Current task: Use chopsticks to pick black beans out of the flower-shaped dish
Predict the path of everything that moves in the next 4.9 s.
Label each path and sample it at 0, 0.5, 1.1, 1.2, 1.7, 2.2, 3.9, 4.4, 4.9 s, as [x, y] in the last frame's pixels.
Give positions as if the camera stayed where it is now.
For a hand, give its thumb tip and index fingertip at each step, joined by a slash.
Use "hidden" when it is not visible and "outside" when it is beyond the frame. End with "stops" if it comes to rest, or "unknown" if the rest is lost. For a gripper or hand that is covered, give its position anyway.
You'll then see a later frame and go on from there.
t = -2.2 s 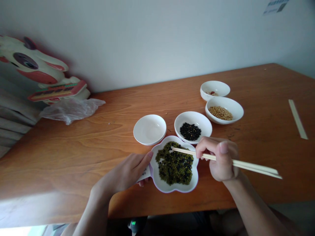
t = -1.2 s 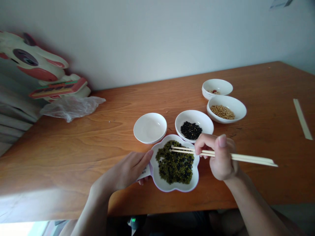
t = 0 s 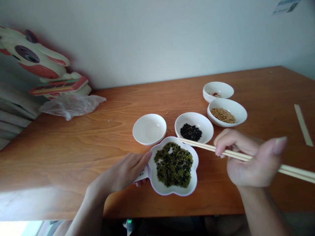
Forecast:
pair of wooden chopsticks: [246, 158] [221, 163] [222, 162] [222, 161] [220, 161] [221, 161] [237, 158] [221, 158] [216, 157]
left hand: [143, 165]/[156, 153] [145, 164]/[155, 154] [144, 165]/[156, 153] [145, 166]/[157, 153] [143, 167]/[154, 152] [143, 167]/[153, 152] [150, 163]/[154, 160] [151, 158]/[152, 172] [150, 163]/[154, 164]
right hand: [280, 140]/[220, 158] [212, 146]/[196, 163] [214, 144]/[196, 163] [213, 144]/[196, 162] [211, 143]/[194, 162] [212, 142]/[194, 162] [261, 135]/[215, 160] [222, 140]/[199, 157] [227, 138]/[200, 159]

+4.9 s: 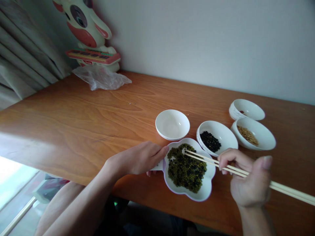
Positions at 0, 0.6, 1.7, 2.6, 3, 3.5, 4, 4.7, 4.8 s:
pair of wooden chopsticks: [248, 176] [250, 175] [257, 188] [256, 186] [255, 183] [253, 185] [252, 185] [261, 189] [267, 186]
black bean: hidden hidden hidden hidden hidden hidden [186, 150] [197, 152] [205, 149]
left hand: [165, 156]/[166, 160] [167, 155]/[166, 160] [155, 157]/[170, 149] [157, 158]/[169, 150] [156, 158]/[169, 150] [157, 158]/[169, 150] [157, 158]/[169, 150] stops
right hand: [273, 161]/[222, 171] [287, 160]/[228, 170] [292, 176]/[231, 179] [283, 173]/[224, 178] [287, 171]/[227, 176] [270, 171]/[222, 175] [266, 169]/[221, 174] outside/[250, 192] outside/[269, 193]

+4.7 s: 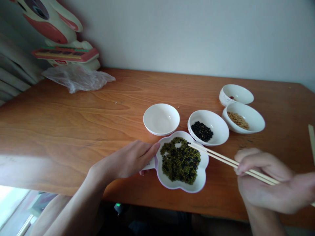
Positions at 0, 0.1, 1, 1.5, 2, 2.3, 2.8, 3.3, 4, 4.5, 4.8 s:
pair of wooden chopsticks: [251, 172] [257, 169] [247, 173] [245, 173] [245, 173] [245, 172] [246, 174] [261, 165] [253, 181] [244, 182] [245, 180]
black bean: [188, 144] [197, 139] hidden hidden hidden hidden hidden hidden hidden hidden hidden
right hand: outside/[242, 176] outside/[259, 175] [267, 156]/[214, 164] [261, 159]/[214, 166] [256, 156]/[213, 166] [250, 152]/[210, 164] [256, 156]/[211, 167] outside/[261, 170] [303, 199]/[230, 173] [246, 163]/[210, 169] [254, 163]/[212, 172]

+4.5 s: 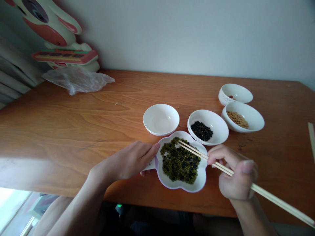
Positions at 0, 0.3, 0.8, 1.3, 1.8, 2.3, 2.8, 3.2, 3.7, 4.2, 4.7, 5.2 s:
pair of wooden chopsticks: [244, 181] [244, 179] [246, 174] [244, 174] [245, 174] [245, 173] [245, 172] [243, 171] [246, 174] [260, 162] [254, 177] [242, 176]
right hand: [246, 161]/[210, 169] [253, 162]/[212, 171] [271, 162]/[216, 167] [262, 160]/[216, 169] [260, 160]/[214, 165] [259, 159]/[212, 162] [261, 157]/[214, 165] [257, 155]/[213, 164] [265, 160]/[215, 169] outside/[257, 164] [299, 177]/[229, 167] [252, 160]/[211, 170]

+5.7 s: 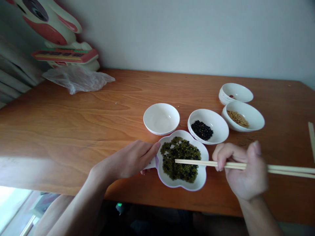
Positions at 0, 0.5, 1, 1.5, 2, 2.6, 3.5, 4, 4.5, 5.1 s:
pair of wooden chopsticks: [244, 167] [244, 167] [242, 170] [242, 170] [244, 172] [238, 171] [236, 170] [240, 172] [231, 168] [236, 171]
left hand: [156, 154]/[156, 155] [154, 156]/[159, 151] [153, 155]/[160, 149] [155, 156]/[159, 152] [150, 156]/[160, 146] stops
right hand: [260, 143]/[222, 171] [257, 146]/[214, 165] [249, 150]/[212, 167] [249, 150]/[212, 168] [266, 157]/[216, 171] [250, 155]/[209, 168] [241, 150]/[206, 168] [251, 152]/[210, 167] [235, 148]/[204, 165] [236, 151]/[207, 166]

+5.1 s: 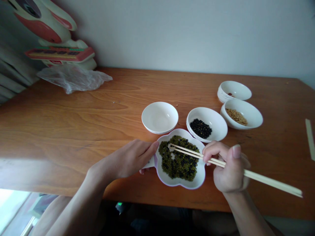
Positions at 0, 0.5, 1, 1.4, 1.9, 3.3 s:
pair of wooden chopsticks: [235, 168] [242, 170] [276, 162] [305, 154] outside [219, 160]
right hand: [235, 149]/[205, 164] [246, 150]/[210, 167] unknown

